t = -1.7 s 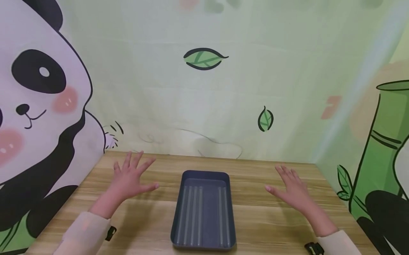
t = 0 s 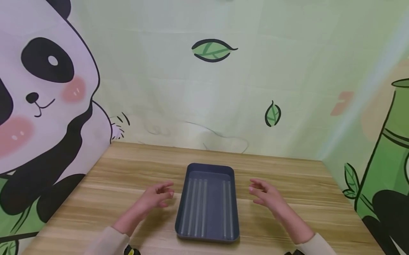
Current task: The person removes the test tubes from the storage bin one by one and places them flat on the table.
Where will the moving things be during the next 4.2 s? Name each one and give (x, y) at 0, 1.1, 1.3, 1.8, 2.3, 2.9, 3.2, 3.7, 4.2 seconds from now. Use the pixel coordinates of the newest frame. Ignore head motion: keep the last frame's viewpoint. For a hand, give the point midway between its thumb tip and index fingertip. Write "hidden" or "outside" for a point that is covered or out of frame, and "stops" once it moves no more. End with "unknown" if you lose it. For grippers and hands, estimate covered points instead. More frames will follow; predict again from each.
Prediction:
clear glass test tube: (225, 208) (225, 208) (225, 208) (225, 208) (225, 208) (222, 208) (221, 208) (218, 208) (212, 207)
left hand: (173, 184) (179, 189) (180, 190) stops
right hand: (244, 180) (228, 184) (225, 184) (223, 187) (222, 188) (220, 189) (219, 190) (217, 192) (212, 194)

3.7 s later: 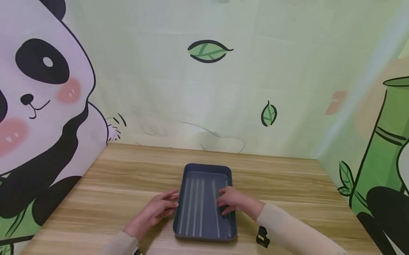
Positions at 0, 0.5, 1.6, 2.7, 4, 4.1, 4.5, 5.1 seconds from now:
clear glass test tube: (216, 208) (210, 207) (208, 207) (209, 206) (206, 195) (207, 194) (212, 192) (231, 188)
right hand: (215, 192) (209, 194) (206, 194) (207, 194) (204, 181) (205, 180) (209, 175) (226, 173)

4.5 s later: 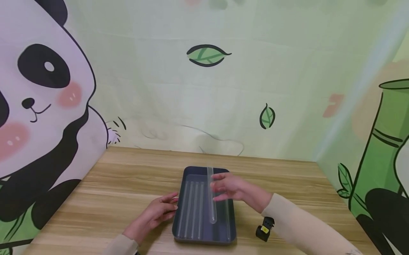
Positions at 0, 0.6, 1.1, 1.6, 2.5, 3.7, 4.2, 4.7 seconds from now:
clear glass test tube: (212, 194) (230, 190) (243, 189) (247, 192) (245, 202) (244, 207) stops
right hand: (208, 178) (225, 175) (237, 173) (242, 177) (240, 187) (239, 193) stops

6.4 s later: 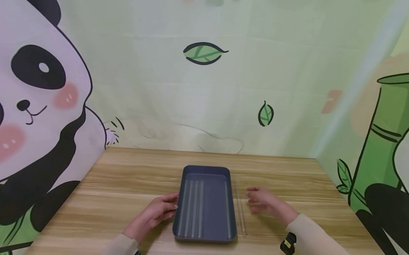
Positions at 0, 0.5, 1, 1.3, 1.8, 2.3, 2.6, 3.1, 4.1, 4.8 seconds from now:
clear glass test tube: (228, 209) (228, 209) (228, 209) (228, 209) (228, 209) (224, 209) (221, 209) (216, 209) (209, 209) (207, 209)
right hand: (242, 187) (244, 178) (233, 183) (227, 185) (220, 186) (218, 186) (217, 187) (213, 190) (206, 194) (205, 194)

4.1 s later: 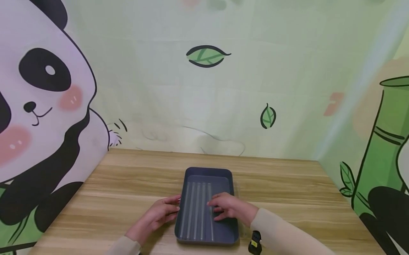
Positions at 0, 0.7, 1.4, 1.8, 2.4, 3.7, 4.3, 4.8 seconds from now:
clear glass test tube: (212, 211) (210, 211) (209, 211) (209, 211) (209, 211) (213, 205) (229, 197) (246, 196)
right hand: (208, 196) (207, 196) (206, 197) (206, 198) (206, 198) (210, 191) (222, 179) (238, 179)

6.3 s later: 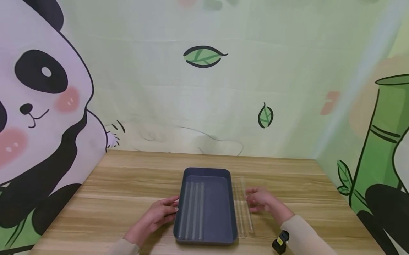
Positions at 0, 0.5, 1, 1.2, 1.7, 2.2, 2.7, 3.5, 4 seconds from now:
right hand: (241, 189) (240, 191) (240, 191) (239, 191) (240, 190) (244, 183) (239, 178) (218, 180) (210, 183)

